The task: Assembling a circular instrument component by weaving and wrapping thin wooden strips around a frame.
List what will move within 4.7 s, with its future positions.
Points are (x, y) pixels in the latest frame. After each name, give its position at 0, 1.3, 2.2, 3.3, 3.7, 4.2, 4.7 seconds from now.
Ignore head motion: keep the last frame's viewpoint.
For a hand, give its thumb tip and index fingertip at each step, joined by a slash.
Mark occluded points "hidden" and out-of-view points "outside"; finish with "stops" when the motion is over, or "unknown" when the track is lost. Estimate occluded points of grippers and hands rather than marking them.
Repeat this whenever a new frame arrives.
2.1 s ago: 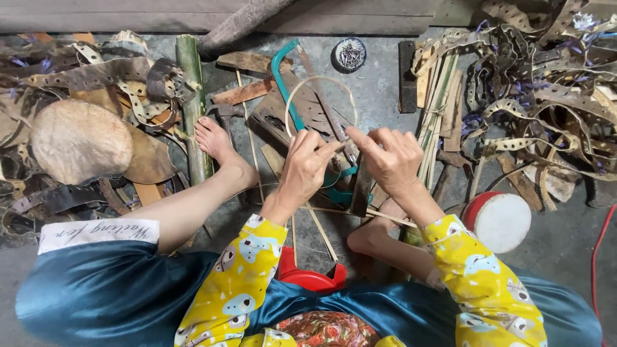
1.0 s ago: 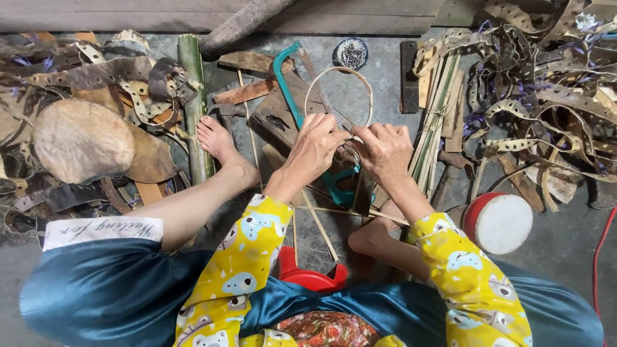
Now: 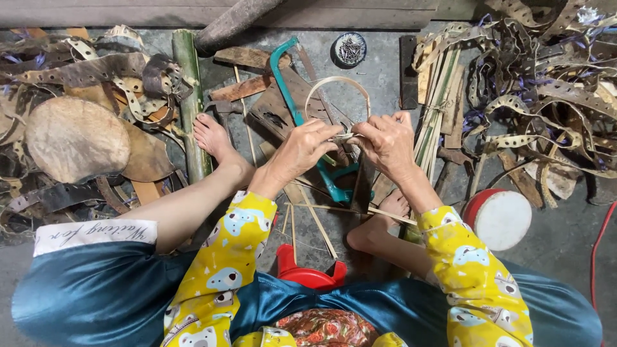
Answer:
thin bamboo hoop: (337, 108) (339, 103) (336, 102) (333, 101) (326, 100) (313, 100) (317, 106)
left hand: (337, 146)/(342, 128) (343, 141)/(345, 130) (343, 142)/(342, 136) (332, 141)/(337, 142) (334, 141)/(336, 139) (324, 137)/(324, 141) (344, 136)/(330, 141)
right hand: (347, 138)/(354, 132) (346, 139)/(353, 133) (374, 130)/(382, 133) (364, 150)/(367, 156) (348, 156)/(348, 160) (324, 162)/(316, 169) (314, 153)/(310, 162)

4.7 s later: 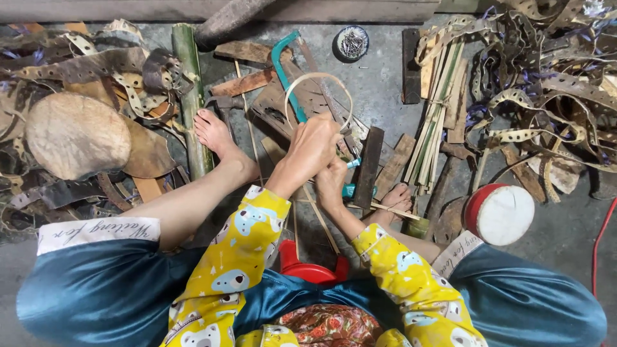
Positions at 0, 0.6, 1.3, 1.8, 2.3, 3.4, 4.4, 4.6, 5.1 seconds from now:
thin bamboo hoop: (319, 105) (339, 104) (344, 110) (335, 100) (350, 105) (358, 99) (348, 100) stops
left hand: (346, 136)/(331, 140) (345, 151)/(349, 136) (347, 152)/(354, 144) (340, 143)/(349, 135) (349, 144)/(355, 138) (357, 140)/(357, 142) (350, 139)/(353, 130) (350, 136)/(351, 130) (342, 134)/(340, 132)
right hand: (316, 153)/(311, 161) (318, 152)/(318, 160) (328, 157)/(325, 170) (384, 153)/(382, 165) (399, 99)/(392, 101) (374, 103)/(375, 109) (408, 110)/(401, 118) (400, 116)/(405, 95) (355, 139)/(357, 125)

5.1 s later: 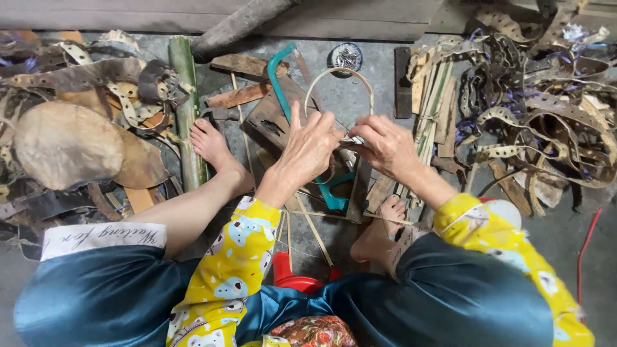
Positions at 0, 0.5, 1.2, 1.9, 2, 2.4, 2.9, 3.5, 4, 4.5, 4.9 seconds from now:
thin bamboo hoop: (339, 105) (341, 105) (354, 108) (370, 107) (369, 112) (379, 102) (359, 104) (346, 112) (337, 115) (341, 121) (351, 120)
left hand: (337, 141)/(334, 139) (333, 141)/(341, 134) (326, 148)/(331, 145) (323, 135)/(324, 132) (325, 137)/(327, 134) (318, 135)/(322, 137) (249, 137)/(253, 133) (286, 115)/(292, 113) (334, 147)/(343, 134) (349, 159)/(348, 145) (353, 158)/(353, 153)
right hand: (349, 147)/(351, 133) (345, 143)/(351, 141) (353, 145)/(357, 143) (363, 143)/(367, 141) (364, 143)/(366, 142) (368, 134)/(373, 133) (355, 139)/(358, 140) (347, 151)/(349, 150) (343, 151)/(345, 149) (349, 155)/(350, 152) (379, 113)/(380, 115)

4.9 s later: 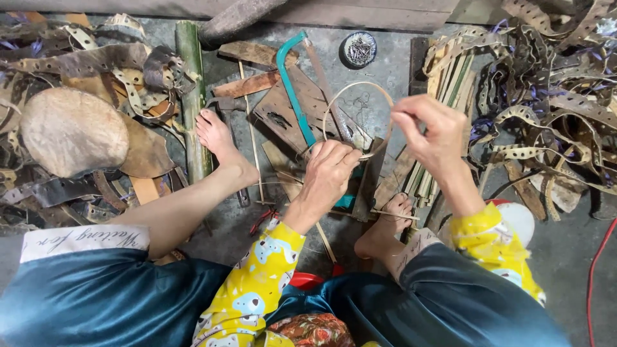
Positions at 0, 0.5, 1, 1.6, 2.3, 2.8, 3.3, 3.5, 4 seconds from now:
thin bamboo hoop: (359, 120) (353, 119) (348, 116) (348, 110) (350, 112) (345, 113) (349, 123) (344, 111) (340, 109)
left hand: (360, 159)/(360, 154) (356, 159)/(356, 158) (353, 155)/(353, 151) (350, 153)/(355, 143) (348, 148)/(349, 142) (349, 147)/(346, 147) (348, 156)/(359, 137) (347, 155)/(362, 131) (338, 154)/(357, 132)
right hand: (389, 113)/(390, 115) (339, 115)/(341, 98) (341, 102)/(337, 104) (363, 92)/(362, 90) (357, 124)/(357, 127) (358, 138)/(355, 134) (376, 156)/(366, 157) (374, 157)/(363, 155) (347, 162)/(340, 157)

